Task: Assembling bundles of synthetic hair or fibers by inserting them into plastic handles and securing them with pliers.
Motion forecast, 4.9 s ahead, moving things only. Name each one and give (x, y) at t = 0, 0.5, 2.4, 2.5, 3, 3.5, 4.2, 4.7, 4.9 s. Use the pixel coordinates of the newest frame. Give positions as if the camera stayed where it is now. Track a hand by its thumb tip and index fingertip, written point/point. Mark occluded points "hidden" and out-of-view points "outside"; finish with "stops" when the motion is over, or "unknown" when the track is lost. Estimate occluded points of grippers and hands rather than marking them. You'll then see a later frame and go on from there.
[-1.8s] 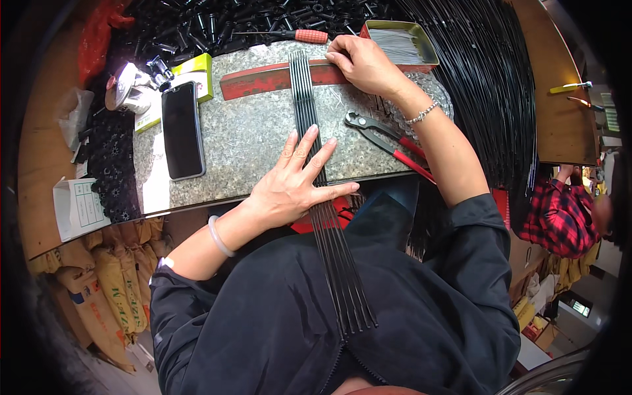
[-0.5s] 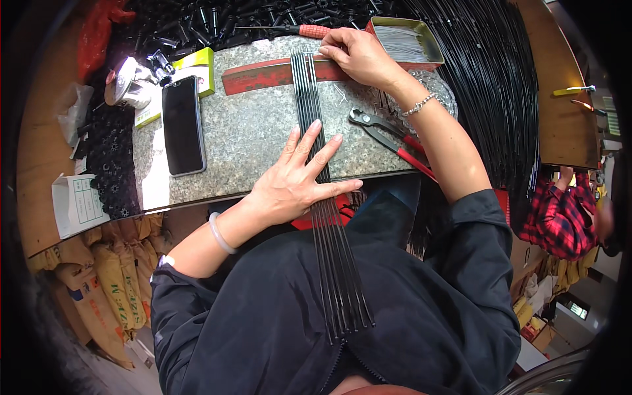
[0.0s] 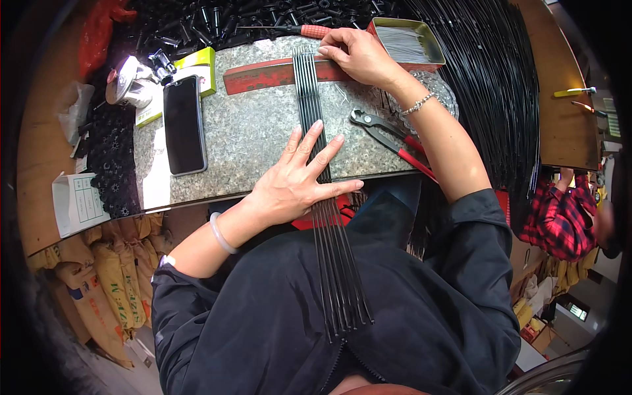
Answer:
right hand: (322, 50)/(324, 48) (317, 52)/(319, 46) (324, 40)/(330, 39) (326, 45)/(333, 45) (325, 45)/(333, 49) (322, 48)/(330, 50) (314, 46)/(314, 45) stops

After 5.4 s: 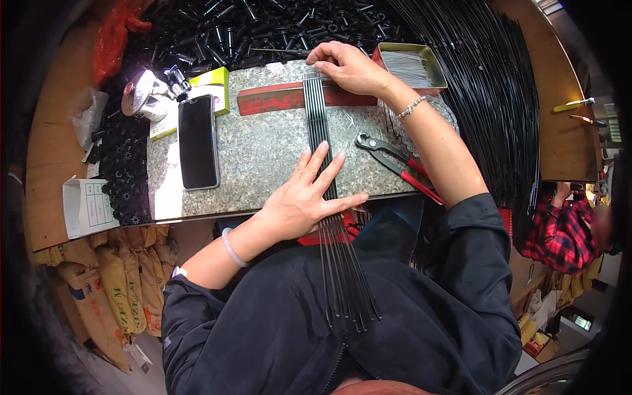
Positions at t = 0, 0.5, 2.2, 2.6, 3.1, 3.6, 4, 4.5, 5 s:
bundle of black metal ribs: (327, 201) (323, 180) (347, 215) (345, 212) (346, 211) (343, 210) (346, 227) (325, 176) (446, 261)
thin silver wire: (312, 79) (314, 82) (347, 140) (346, 141) (345, 141) (342, 141) (346, 162) (316, 97) hidden
thin silver wire: hidden hidden (401, 265) (393, 268) (390, 270) (378, 286) (358, 293) (358, 230) (549, 324)
left hand: (327, 206)/(366, 196) (334, 233)/(360, 204) (369, 262)/(377, 242) (365, 261)/(373, 243) (367, 260)/(374, 244) (369, 271)/(373, 245) (368, 262)/(373, 242) (308, 192)/(338, 131) (379, 245)/(379, 206)
right hand: (312, 66)/(310, 63) (400, 73)/(402, 68) (430, 257)/(433, 269) (423, 261)/(425, 271) (423, 258)/(420, 272) (396, 280)/(390, 287) (386, 287)/(381, 290) (328, 260)/(346, 197) (520, 290)/(497, 290)

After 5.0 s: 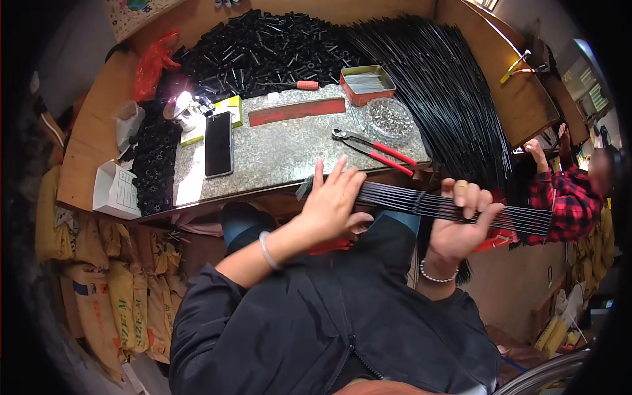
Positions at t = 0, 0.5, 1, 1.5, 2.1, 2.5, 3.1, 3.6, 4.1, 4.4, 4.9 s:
bundle of black metal ribs: (420, 203) (354, 190) (349, 211) (362, 280) (347, 257) (350, 248) (352, 248) (354, 261) (348, 276) (349, 278) hidden
thin silver wire: hidden hidden hidden (355, 185) (352, 180) (352, 178) (355, 179) (352, 185) (338, 197) stops
thin silver wire: (551, 223) (484, 205) (413, 189) (356, 179) (353, 175) (351, 175) (355, 175) (354, 180) (343, 190) (343, 190) hidden
long black plastic sleeve: hidden hidden hidden hidden hidden hidden (281, 59) (266, 68) (280, 175) (293, 173) (295, 173)
short black plastic cap: hidden hidden hidden hidden hidden hidden hidden hidden (300, 177) (313, 180) (319, 178)
left hand: (364, 214)/(356, 177) (336, 184)/(331, 174) (343, 173)/(345, 120) (346, 229)/(370, 193) (277, 85)/(273, 72) (259, 57)/(244, 61) (280, 68)/(281, 55) (283, 70)/(284, 74) (301, 177)/(313, 178) (310, 178)/(321, 181) (313, 174)/(323, 165)
right hand: (499, 205)/(476, 213) (338, 190)/(347, 170) (321, 227)/(316, 227) (342, 195)/(328, 206) (344, 192)/(339, 196) (341, 190)/(336, 194) (343, 190)/(339, 194) (342, 198)/(338, 199) (335, 213)/(331, 217) (335, 213)/(331, 216) unknown

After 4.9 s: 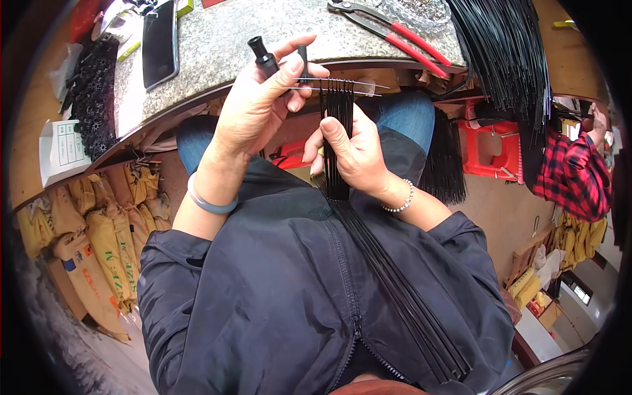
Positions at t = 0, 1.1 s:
left hand: (293, 57)/(311, 45) (301, 69)/(318, 63)

